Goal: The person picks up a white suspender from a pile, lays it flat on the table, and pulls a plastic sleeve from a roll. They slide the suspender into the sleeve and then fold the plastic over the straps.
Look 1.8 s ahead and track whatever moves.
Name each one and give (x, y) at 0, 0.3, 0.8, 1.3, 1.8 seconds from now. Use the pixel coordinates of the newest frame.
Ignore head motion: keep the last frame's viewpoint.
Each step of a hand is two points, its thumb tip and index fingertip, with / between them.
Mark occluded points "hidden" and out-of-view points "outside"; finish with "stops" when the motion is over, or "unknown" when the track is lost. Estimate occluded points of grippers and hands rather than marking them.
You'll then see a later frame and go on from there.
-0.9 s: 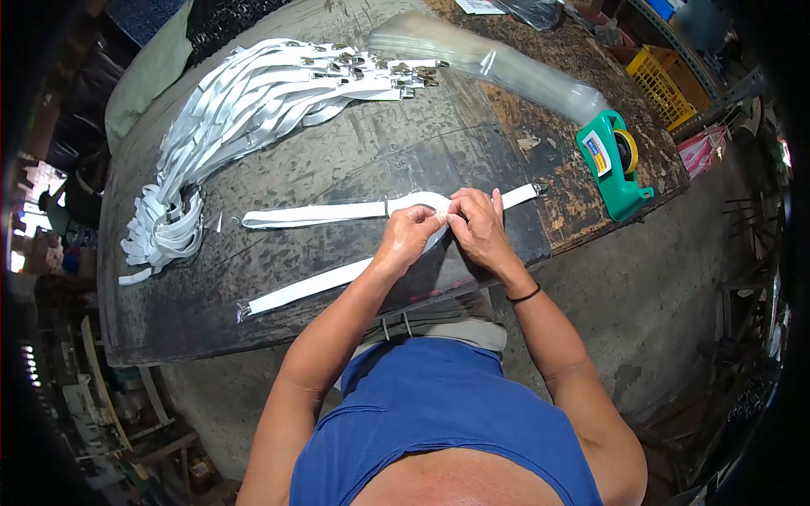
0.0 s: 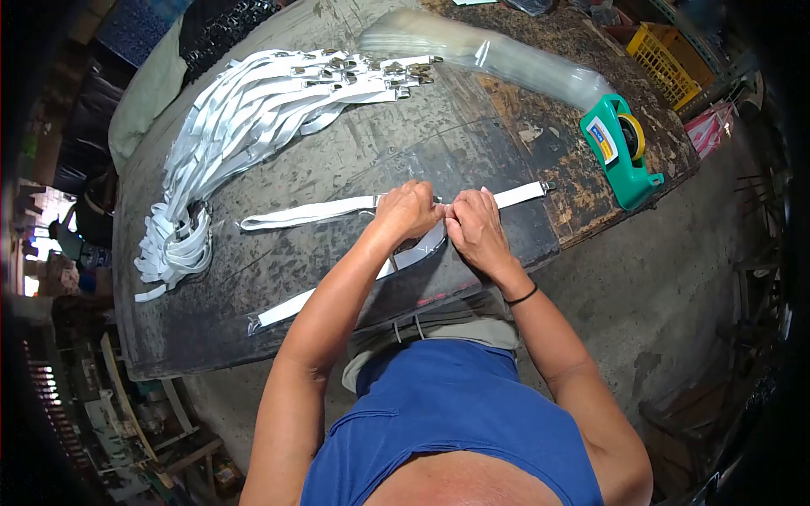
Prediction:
left hand: (441, 207)/(424, 204) (433, 204)/(424, 203) (439, 207)/(438, 207) (442, 223)/(441, 218) (435, 221)/(442, 215)
right hand: (451, 219)/(454, 213) (452, 221)/(455, 213) (454, 220)/(455, 211) (452, 219)/(454, 212) (469, 216)/(459, 202)

